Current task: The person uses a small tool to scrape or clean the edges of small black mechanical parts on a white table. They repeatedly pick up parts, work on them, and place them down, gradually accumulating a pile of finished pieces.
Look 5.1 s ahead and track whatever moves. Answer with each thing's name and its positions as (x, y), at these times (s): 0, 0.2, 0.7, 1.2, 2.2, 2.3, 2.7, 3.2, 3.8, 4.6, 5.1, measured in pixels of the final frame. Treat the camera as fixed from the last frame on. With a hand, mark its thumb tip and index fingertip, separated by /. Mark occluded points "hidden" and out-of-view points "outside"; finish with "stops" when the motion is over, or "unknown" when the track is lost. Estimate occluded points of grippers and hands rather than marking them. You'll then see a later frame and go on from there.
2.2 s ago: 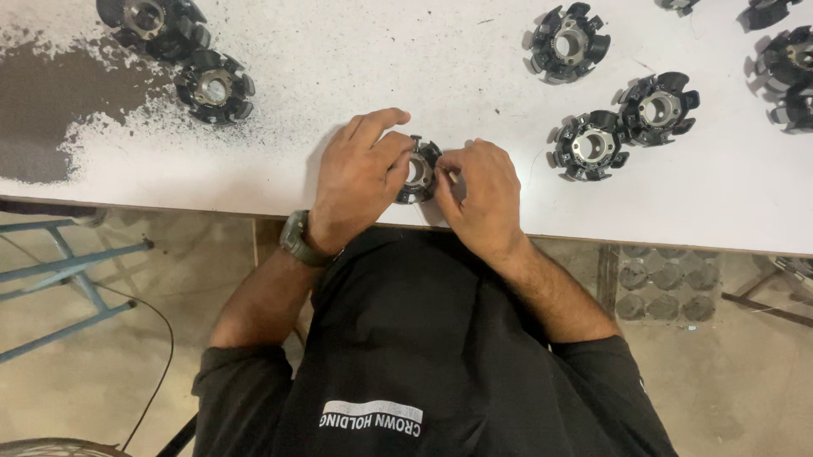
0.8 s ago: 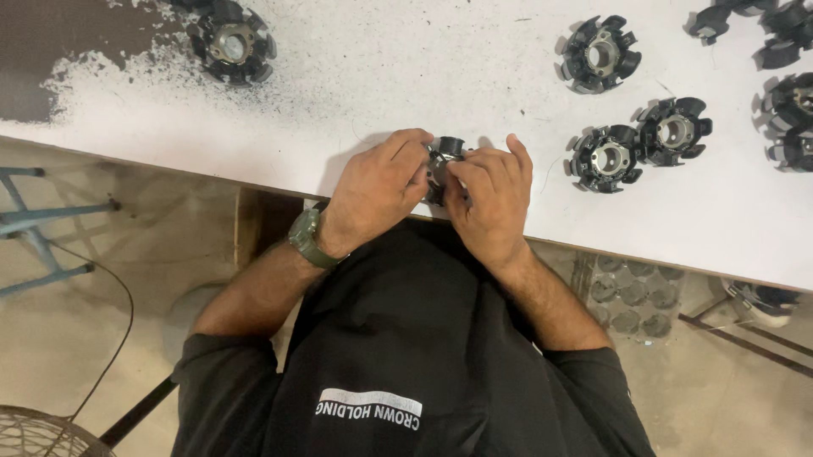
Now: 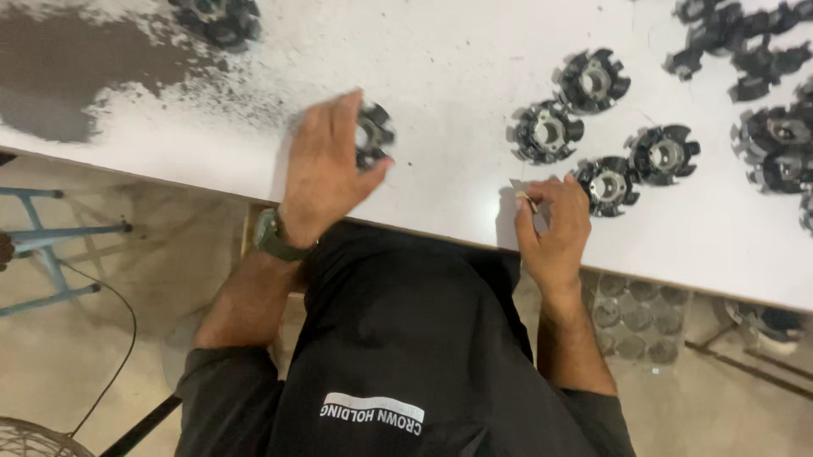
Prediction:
small scraping blade: (526, 198) (498, 200) (467, 206) (462, 219) stops
black stator core with metal hub: (361, 136) (431, 202) (430, 198) (432, 201) (434, 200) (434, 200) (433, 199) (433, 199) (432, 199) (427, 202) (429, 207)
left hand: (387, 164)/(358, 91) (438, 240)/(434, 183) (386, 208)/(377, 207) (435, 203)/(435, 188) (433, 202)/(428, 197) (433, 201)/(428, 196) (432, 198)/(429, 191) (438, 199)/(432, 196) (428, 199)/(425, 198) (427, 192)/(429, 179) (430, 195)/(429, 184)
right hand: (522, 198)/(531, 191) (501, 208)/(509, 201) (462, 206)/(469, 201) (456, 217)/(463, 207) (458, 213)/(466, 206) (458, 214)/(466, 207) (456, 215)/(462, 206) (459, 213)/(468, 206) (453, 212)/(458, 207) (457, 205)/(464, 196) (457, 210)/(463, 203)

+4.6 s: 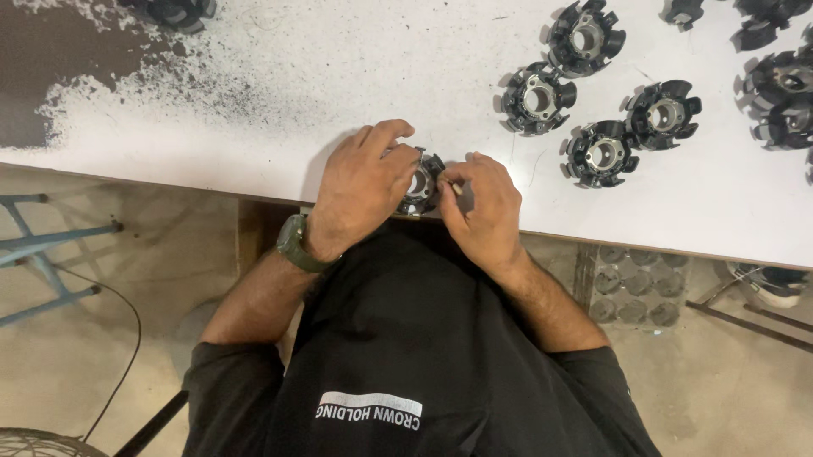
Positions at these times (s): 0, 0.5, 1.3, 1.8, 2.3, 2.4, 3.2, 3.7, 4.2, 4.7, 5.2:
small scraping blade: (452, 187) (453, 192) (445, 204) (446, 203) (545, 124) (552, 113) (522, 190) (449, 193) stops
black stator core with metal hub: (413, 182) (418, 186) (414, 192) (417, 193) (519, 129) (529, 121) (547, 108) stops
black stator core with metal hub: (169, 5) (169, 5) hidden hidden hidden (197, 5) (421, 171) (419, 173) stops
left hand: (412, 171)/(413, 157) (415, 173)/(414, 162) (404, 190)/(400, 180) (409, 198)/(403, 190) unknown
right hand: (445, 183)/(451, 172) (445, 188)/(450, 180) (433, 195)/(437, 190) (438, 193)/(440, 189) (532, 121)/(540, 114) (542, 111)/(550, 104) (515, 197)/(535, 187) (444, 190)/(452, 179) (437, 190)/(443, 180) stops

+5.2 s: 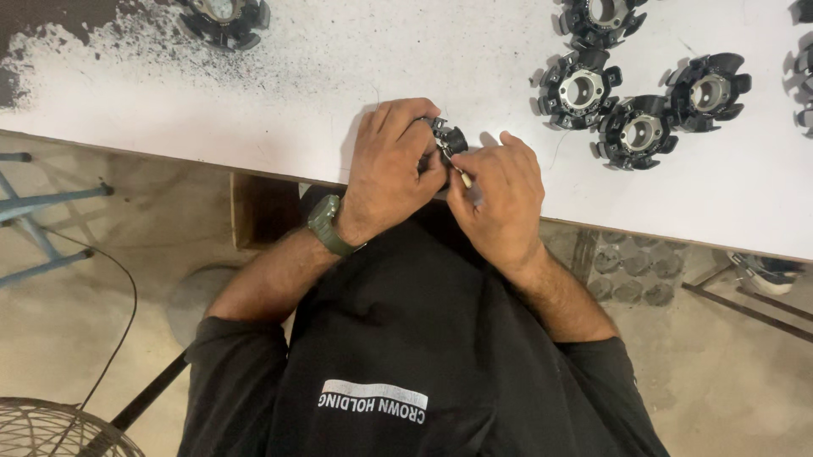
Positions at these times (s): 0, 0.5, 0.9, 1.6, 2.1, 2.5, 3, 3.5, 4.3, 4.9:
small scraping blade: (461, 175) (476, 170) (474, 166) (468, 182) (464, 186) (460, 176) (568, 125) (462, 174) (445, 163) (447, 164)
black stator core with metal hub: (432, 151) (435, 157) (441, 159) (443, 167) (443, 170) (441, 176) (543, 129) (568, 116) stops
black stator core with metal hub: (222, 10) (222, 10) (222, 10) (222, 10) (222, 10) (222, 10) (328, 70) (412, 143) stops
left hand: (430, 155)/(424, 155) (433, 159)/(425, 131) (427, 145)/(425, 129) (428, 155)/(434, 136) (420, 165)/(423, 154) (421, 171)/(420, 157) (373, 101)/outside (418, 157)/(413, 136) (414, 150)/(412, 147) (410, 142)/(409, 140)
right hand: (454, 170)/(460, 160) (470, 162)/(477, 153) (463, 160)/(472, 152) (459, 175)/(466, 167) (452, 179)/(458, 171) (456, 173)/(459, 168) (560, 120)/(570, 116) (460, 173)/(469, 163) (439, 160)/(444, 148) (440, 160)/(443, 149)

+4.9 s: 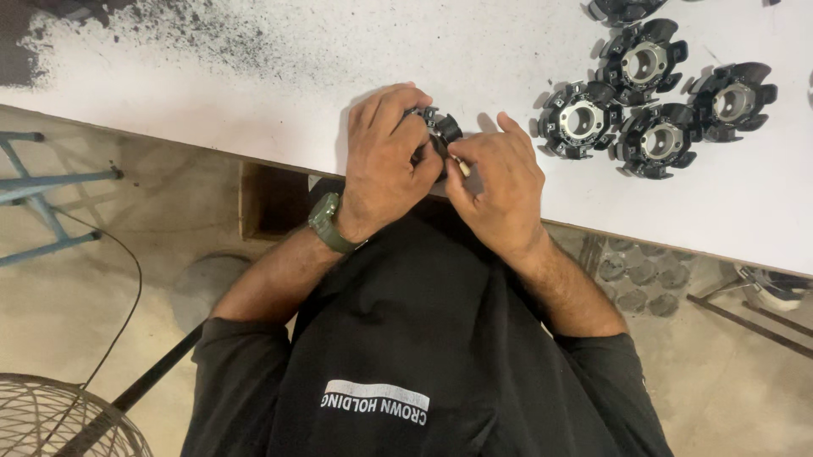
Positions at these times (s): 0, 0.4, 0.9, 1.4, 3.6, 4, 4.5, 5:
small scraping blade: (460, 164) (468, 164) (469, 155) (464, 167) (536, 127) (615, 54) (529, 167) (471, 185)
black stator core with metal hub: (579, 119) (579, 119) (579, 119) (579, 119) (579, 119) (690, 57) (692, 67) (692, 67)
black stator core with metal hub: (428, 142) (428, 144) (429, 145) (432, 146) (525, 88) (611, 24) (626, 33) (626, 33)
black stator core with metal hub: outside outside outside outside outside (328, 99) (463, 158) (451, 158)
left hand: (424, 140)/(423, 138) (422, 144)/(412, 132) (416, 129)/(417, 109) (424, 136)/(430, 119) outside (383, 123)/(306, 6) (447, 192)/(471, 140) (439, 163)/(439, 149)
right hand: (453, 159)/(457, 149) (461, 158)/(465, 147) (461, 151)/(469, 142) (454, 161)/(460, 150) (525, 129)/(527, 121) (609, 56)/(620, 46) (527, 176)/(547, 168) (463, 180)/(472, 170)

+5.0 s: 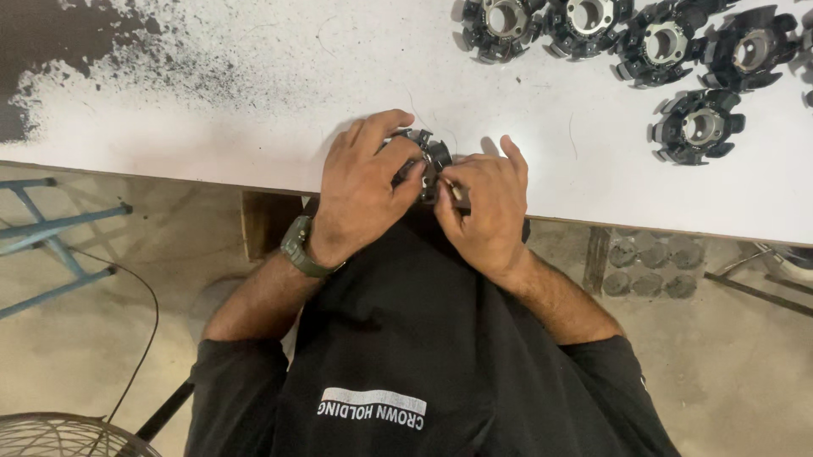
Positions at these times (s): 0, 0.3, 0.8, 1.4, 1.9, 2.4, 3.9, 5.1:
small scraping blade: (451, 188) (451, 189) (455, 187) (466, 181) (453, 173) (446, 188) (477, 191) (457, 197)
black stator core with metal hub: (417, 165) (417, 165) (420, 164) (419, 169) (417, 173) (421, 174) (597, 127) (597, 127)
left hand: (417, 170)/(414, 156) (419, 176)/(420, 164) (419, 169)/(414, 165) (415, 160)/(414, 138) (411, 170)/(417, 152) (402, 168)/(402, 158) (429, 172)/(434, 153) (425, 169)/(426, 158)
right hand: (443, 183)/(449, 173) (443, 183)/(448, 170) (444, 182)/(449, 169) (453, 174)/(461, 165) (447, 170)/(450, 161) (435, 180)/(438, 174) (472, 184)/(481, 175) (448, 188)/(455, 179)

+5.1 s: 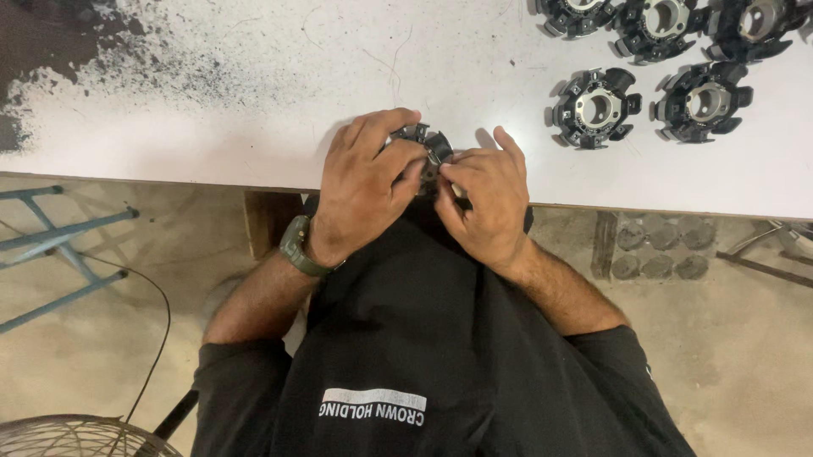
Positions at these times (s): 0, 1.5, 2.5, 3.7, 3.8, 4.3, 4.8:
small scraping blade: (452, 187) (460, 173) (452, 188) (459, 184) (459, 183) (462, 170) (477, 138)
black stator core with metal hub: (418, 160) (416, 161) (422, 171) (438, 174) (439, 173) (446, 166) (490, 15)
left hand: (418, 160)/(418, 148) (408, 149)/(407, 136) (406, 163)/(400, 156) (418, 176)/(410, 167) (418, 172)/(410, 165) (416, 174)/(410, 159) (196, 37)/outside
right hand: (443, 178)/(448, 168) (448, 164)/(455, 155) (437, 178)/(442, 174) (448, 175)/(452, 170) (450, 173)/(453, 168) (455, 156)/(453, 152) (478, 144)/(485, 137)

